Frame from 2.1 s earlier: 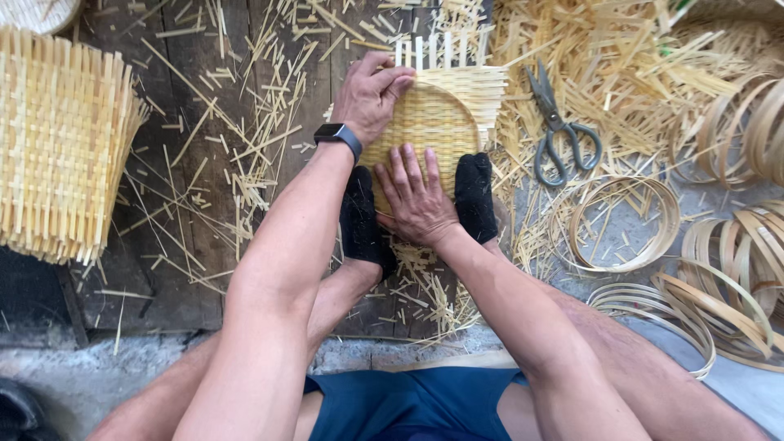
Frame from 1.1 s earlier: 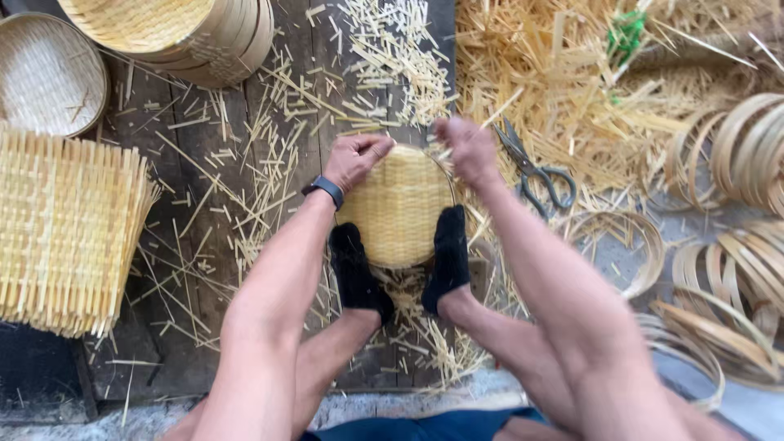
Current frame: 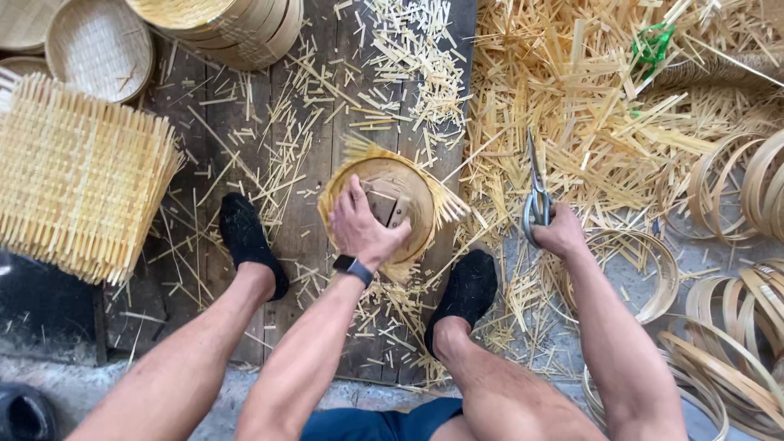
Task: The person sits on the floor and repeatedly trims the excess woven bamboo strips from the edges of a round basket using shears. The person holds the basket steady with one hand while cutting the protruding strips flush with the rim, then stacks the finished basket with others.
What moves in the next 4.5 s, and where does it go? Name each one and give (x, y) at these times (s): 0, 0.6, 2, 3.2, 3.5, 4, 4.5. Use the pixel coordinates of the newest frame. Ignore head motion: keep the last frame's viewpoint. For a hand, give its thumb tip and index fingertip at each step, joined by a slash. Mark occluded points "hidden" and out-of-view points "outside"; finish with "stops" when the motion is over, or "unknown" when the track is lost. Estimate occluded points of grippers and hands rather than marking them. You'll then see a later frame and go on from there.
round woven bamboo basket: (382, 208) (390, 203) (396, 211) (402, 212) (393, 210) (395, 204) (400, 206)
metal shears: (537, 194) (468, 204) (474, 186) (465, 184) (467, 189) (476, 186) (473, 183)
round wooden mold with handle: (385, 208) (392, 205) (397, 213) (403, 213) (393, 211) (396, 205) (402, 208)
left hand: (408, 222)/(350, 174) (422, 219)/(394, 165) (421, 206)/(360, 140) (400, 239)/(404, 182) (429, 224)/(405, 182) (412, 236)/(425, 195) (428, 239)/(400, 176)
right hand: (535, 231)/(551, 219) (471, 229)/(502, 209) (487, 201)/(513, 185) (499, 193)/(506, 187) (479, 207)/(504, 189) (484, 197)/(511, 184) (485, 197)/(509, 180)

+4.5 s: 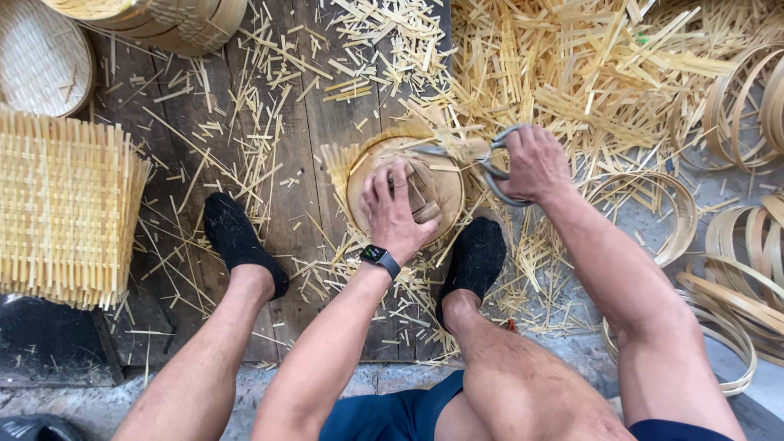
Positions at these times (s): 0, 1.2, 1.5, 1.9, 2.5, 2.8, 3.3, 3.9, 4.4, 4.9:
metal shears: (478, 156) (566, 132) (566, 132) (561, 130) (567, 180) (507, 190) (491, 177) (490, 164) (481, 159) (477, 157)
left hand: (437, 221)/(400, 159) (397, 163)/(388, 146) (400, 158)/(383, 122) (432, 224)/(435, 162) (445, 222)/(466, 177) (447, 231)/(401, 167) (436, 226)/(400, 167) (423, 223)/(416, 159) (457, 209)/(417, 160) (449, 229)/(436, 172)
right hand: (492, 169)/(516, 148) (453, 173)/(460, 169) (454, 172)/(461, 169) (544, 171)/(584, 149) (540, 211)/(569, 212) (506, 212)/(538, 192) (514, 186)/(530, 176) (508, 177)/(527, 161) (499, 171)/(524, 154) (503, 170)/(520, 153)

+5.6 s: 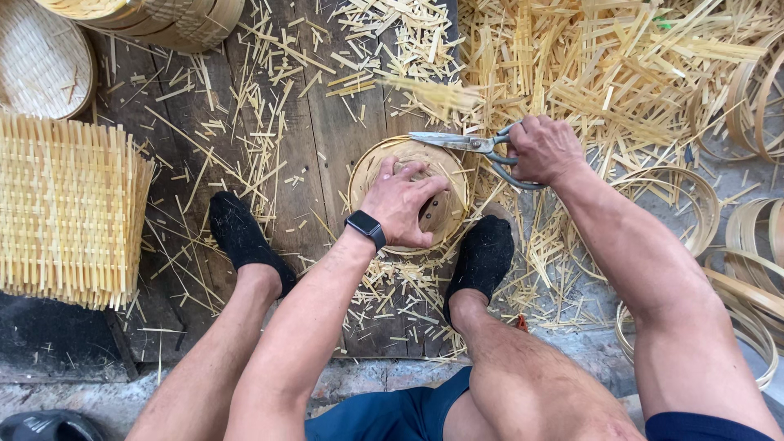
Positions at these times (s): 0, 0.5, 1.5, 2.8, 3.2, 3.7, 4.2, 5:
round woven bamboo basket: (408, 194) (407, 196) (415, 205) (407, 186) (405, 190) (402, 194) (370, 178) (385, 187)
metal shears: (481, 146) (475, 143) (522, 90) stops
round wooden mold with handle: (409, 196) (409, 199) (415, 207) (407, 186) (405, 190) (427, 202) (555, 146) (555, 156)
left hand: (430, 234)/(444, 184) (428, 231)/(446, 202) (421, 143)/(414, 140) (374, 225)/(382, 224) (376, 225)/(382, 224) (377, 198)/(375, 175) (312, 171)/(297, 167) (406, 251)/(412, 227)
right hand: (515, 147)/(528, 144) (507, 149)/(519, 147) (464, 189)/(469, 189) (450, 215)/(449, 219) (446, 216)/(445, 220) (423, 230)/(444, 163) (541, 164)/(607, 120) (476, 162)/(482, 144)

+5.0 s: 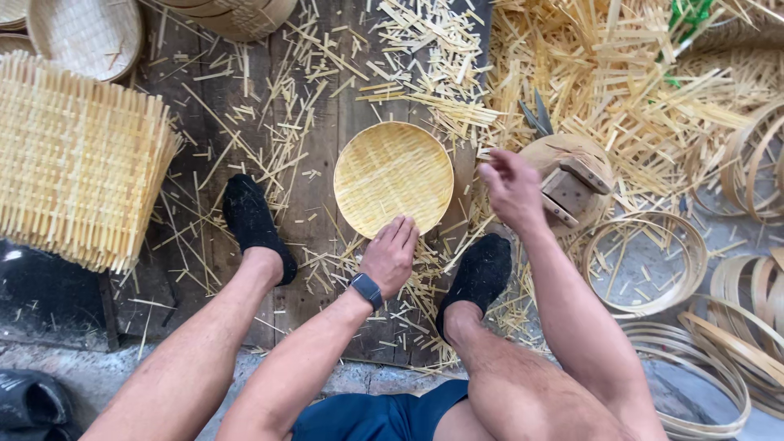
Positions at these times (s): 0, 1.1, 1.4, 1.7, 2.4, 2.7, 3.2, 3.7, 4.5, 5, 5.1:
round woven bamboo basket: (393, 180) (410, 188) (410, 188) (413, 191) (411, 192) (411, 191) (411, 178) outside outside stops
round wooden mold with handle: (562, 185) (562, 185) (562, 185) (562, 185) (562, 185) (562, 185) (562, 185) (562, 185) (557, 173) (422, 161) (410, 167)
left hand: (404, 245)/(412, 223) (356, 196)/(353, 186) (357, 196)/(354, 186) (360, 196)/(357, 188) (360, 196)/(359, 187) (361, 196)/(358, 187) (402, 248)/(416, 224) outside (255, 3)/outside (363, 152)/(380, 148) (358, 151)/(368, 149)
right hand: (485, 171)/(492, 156) (468, 178)/(470, 175) (468, 178)/(472, 172) (471, 182)/(472, 175) (471, 181)/(477, 179) (469, 179)/(473, 178) (495, 205)/(492, 212) (483, 228)/(482, 218) (543, 200)/(611, 150) (483, 168)/(462, 172) (456, 180)/(448, 180)

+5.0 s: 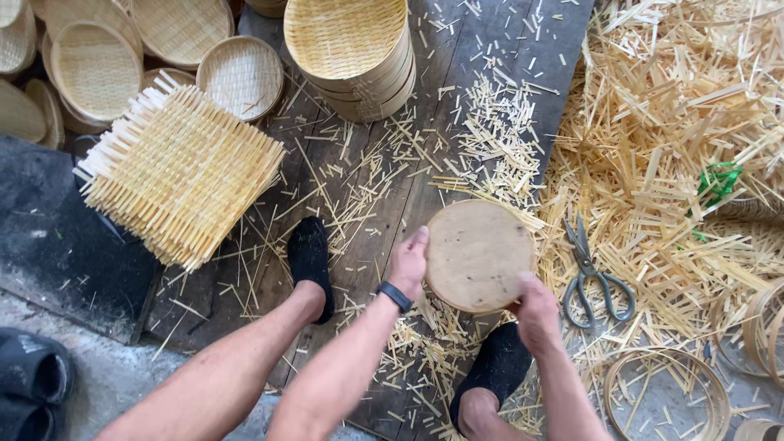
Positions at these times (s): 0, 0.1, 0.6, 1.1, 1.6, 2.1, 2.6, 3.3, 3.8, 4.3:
round wooden mold with handle: (478, 256) (464, 258) (454, 246) stops
square woven bamboo mat: (181, 169) (181, 169) (181, 169) (181, 169) (181, 169) (181, 169) (181, 169) (174, 165) (165, 159) (85, 147)
left hand: (422, 233)/(435, 234) (416, 231)/(422, 231) (279, 78)/(292, 90) (281, 44)/(315, 38) (283, 42)/(318, 37) (284, 38)/(312, 35) (258, 24)/(273, 24) (244, 221)/(210, 203) (174, 212)/(148, 223) (47, 194)/(48, 184)
right hand: (529, 276)/(505, 274) (499, 279)/(489, 277) (550, 161)/(540, 155) outside/(419, 11) (448, 19)/(426, 27) (449, 23)/(431, 19) outside/(461, 6) (547, 340)/(548, 330) (496, 343)/(498, 336) (498, 332)/(504, 335)

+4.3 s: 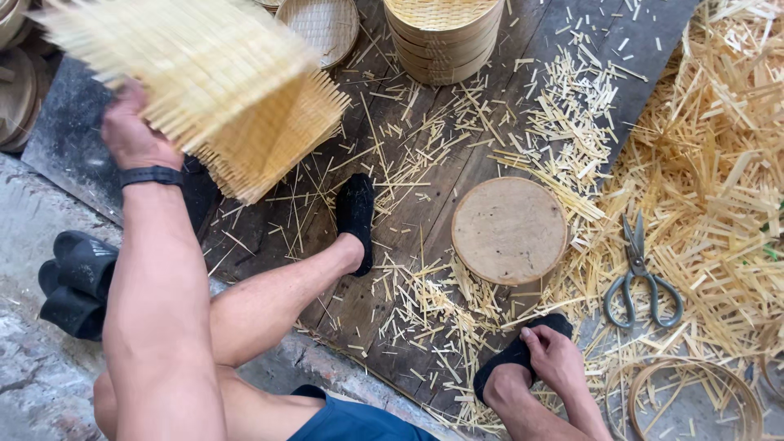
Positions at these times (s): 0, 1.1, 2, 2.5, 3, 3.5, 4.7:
square woven bamboo mat: (178, 51) (502, 235) stops
square woven bamboo mat: hidden (364, 157) (366, 150) (368, 141) (355, 148) stops
thin bamboo hoop: hidden (654, 440) (654, 440) outside outside outside (523, 307)
left hand: (138, 86)/(141, 77) (450, 225)/(453, 211) (424, 204)/(422, 181) (376, 218)/(371, 194) (609, 376)/(638, 358) (591, 319)/(599, 358) (519, 217)/(489, 230)
right hand: (524, 330)/(528, 335) (555, 272)/(551, 271) (613, 368)/(635, 378) outside outside (601, 389)/(633, 381) (640, 292)/(633, 342)

